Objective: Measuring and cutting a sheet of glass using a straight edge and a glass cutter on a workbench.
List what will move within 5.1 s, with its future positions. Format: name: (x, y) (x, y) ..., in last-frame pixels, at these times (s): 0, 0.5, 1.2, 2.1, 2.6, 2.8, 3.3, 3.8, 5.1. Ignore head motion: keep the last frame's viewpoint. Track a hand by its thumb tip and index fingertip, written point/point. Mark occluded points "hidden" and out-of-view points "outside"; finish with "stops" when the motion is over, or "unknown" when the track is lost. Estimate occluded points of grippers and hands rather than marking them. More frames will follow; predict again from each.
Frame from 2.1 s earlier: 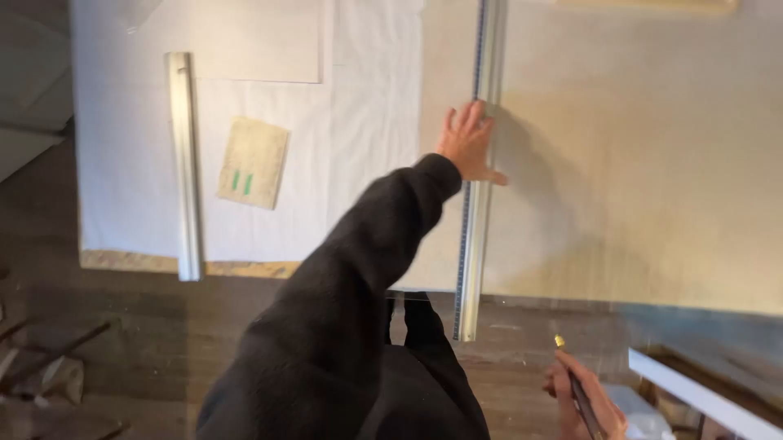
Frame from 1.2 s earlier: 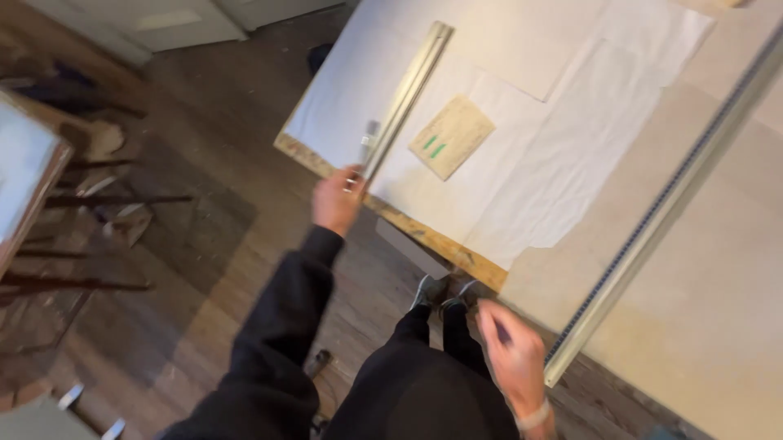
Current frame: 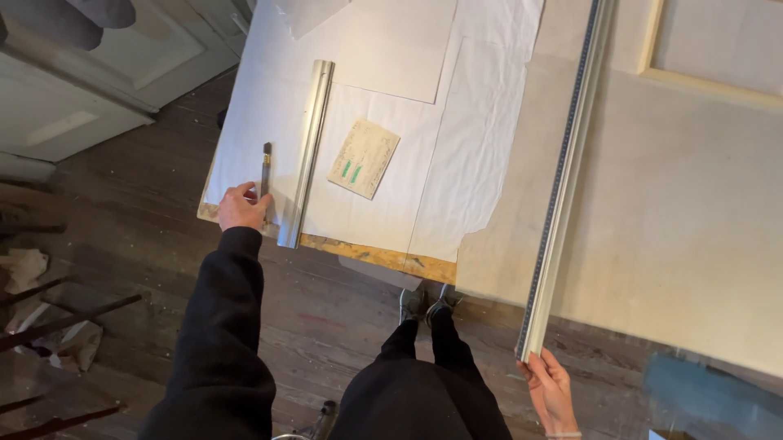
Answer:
brass-tipped glass cutter: (266, 177) (265, 176) (234, 184) stops
long metal straight edge: (575, 141) (504, 143) (357, 119) (357, 91) (309, 131) stops
light wooden picture frame: (722, 31) (722, 31) (722, 31) (722, 31) (722, 31) (722, 31) (722, 31) (722, 31) outside
large clear glass sheet: (636, 208) (636, 208) (636, 208) (636, 208) (636, 208) (636, 208) (636, 208) (652, 199) (570, 138)
left hand: (268, 198)/(253, 187) (282, 197)/(263, 184) (364, 232)/(341, 210) (348, 217)/(327, 197) (368, 253)/(356, 243) (374, 292)/(370, 293) (392, 286)/(375, 282) (411, 263)/(397, 256) (431, 291)/(417, 283)
right hand: (534, 360)/(526, 345) (505, 398)/(505, 379) (347, 345)/(351, 322) (471, 373)/(467, 365) (651, 400)/(640, 389) outside/(782, 404) unknown

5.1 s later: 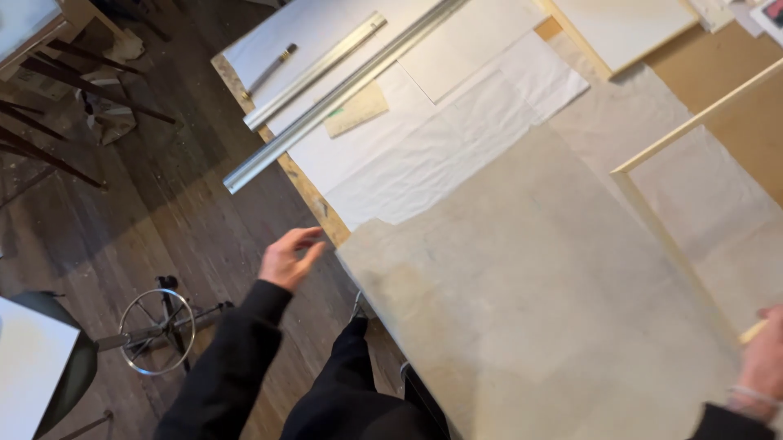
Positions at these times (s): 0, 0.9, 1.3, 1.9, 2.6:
light wooden picture frame: (728, 196) (303, 18) (314, 36) (352, 57) (352, 57)
large clear glass sheet: (538, 306) (538, 306) (538, 306) (538, 306) (530, 369)
left hand: (322, 247)/(319, 232) (218, 76)/(213, 58) (224, 74)/(222, 59) (269, 129)/(270, 118) (330, 191)/(326, 175)
right hand: (771, 315)/(757, 315) (310, 110)/(327, 113) (307, 116)/(330, 119) (343, 234)/(358, 231) outside

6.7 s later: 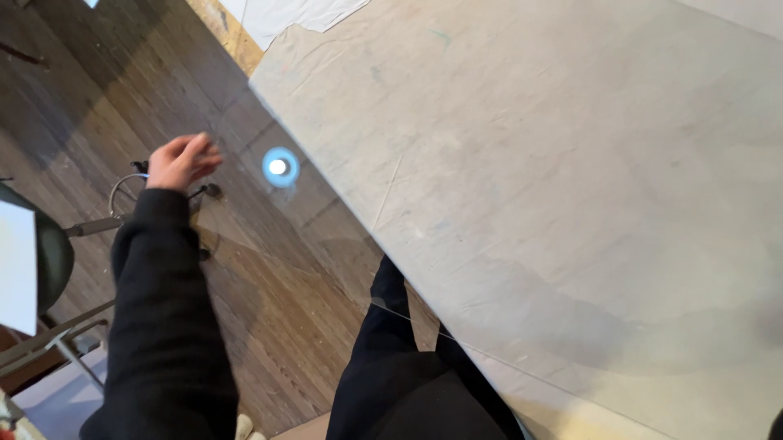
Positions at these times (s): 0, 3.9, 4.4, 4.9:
large clear glass sheet: (514, 183) (354, 276) (392, 260) (375, 272)
left hand: (204, 136)/(204, 139) (213, 364)/(218, 362) (231, 370)/(235, 366) (212, 403)/(219, 395)

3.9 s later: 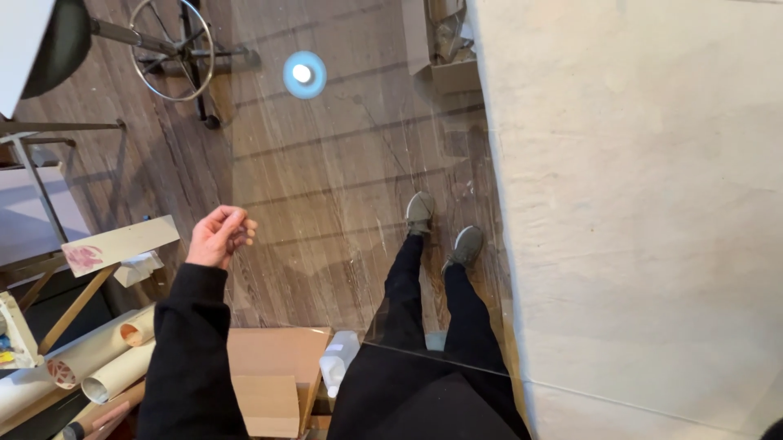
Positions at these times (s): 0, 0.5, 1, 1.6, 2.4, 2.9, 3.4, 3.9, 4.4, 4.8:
large clear glass sheet: (502, 171) (537, 178) (505, 180) (535, 193) (517, 219) (511, 245) (517, 254) (616, 300) stops
left hand: (237, 213)/(242, 214) (252, 228)/(256, 227) (218, 251)/(227, 247) (273, 206)/(282, 206) (267, 187)/(273, 186) (264, 189)/(272, 187) (287, 216)/(295, 213) (299, 231)/(304, 231) (322, 273)/(328, 270) (318, 254)/(330, 251)

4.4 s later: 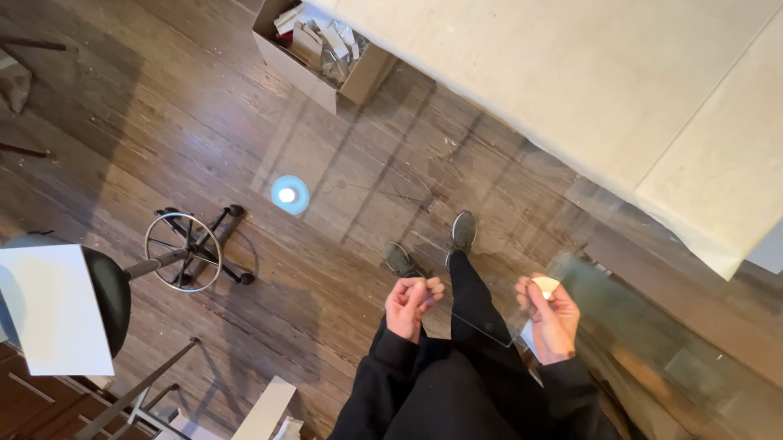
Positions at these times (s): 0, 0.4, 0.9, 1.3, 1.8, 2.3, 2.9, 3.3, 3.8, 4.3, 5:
smaller cut glass pane: (428, 202) (429, 192) (444, 191) (444, 190) (449, 197) (438, 192) (332, 167) outside outside outside outside
left hand: (419, 288)/(420, 282) (402, 277)/(407, 269) (315, 191)/(318, 182) (308, 184)/(309, 179) (307, 193)/(306, 188) (304, 196)/(308, 189) (158, 182)/(159, 169) outside outside outside outside
right hand: (531, 291)/(535, 273) (540, 290)/(541, 276) (564, 264)/(560, 273) (556, 255)/(551, 270) (555, 258)/(552, 272) (547, 264)/(545, 278) (481, 251)/(469, 261) (409, 157)/(415, 135) outside outside outside

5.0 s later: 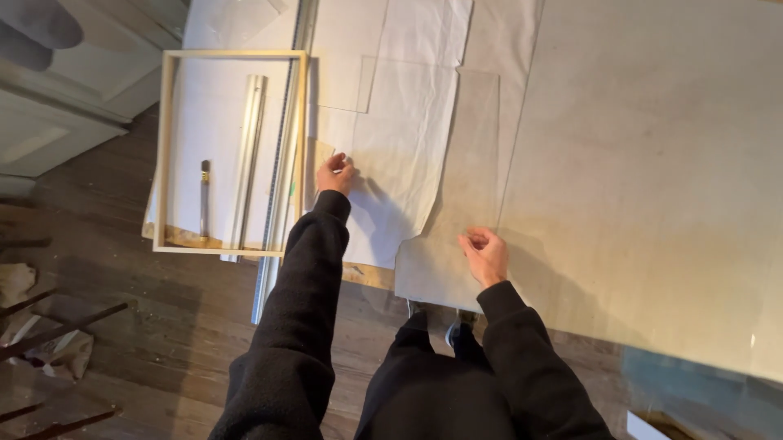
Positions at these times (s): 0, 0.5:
left hand: (353, 166)/(344, 155) (370, 166)/(357, 154)
right hand: (457, 238)/(469, 232) (466, 240)/(486, 234)

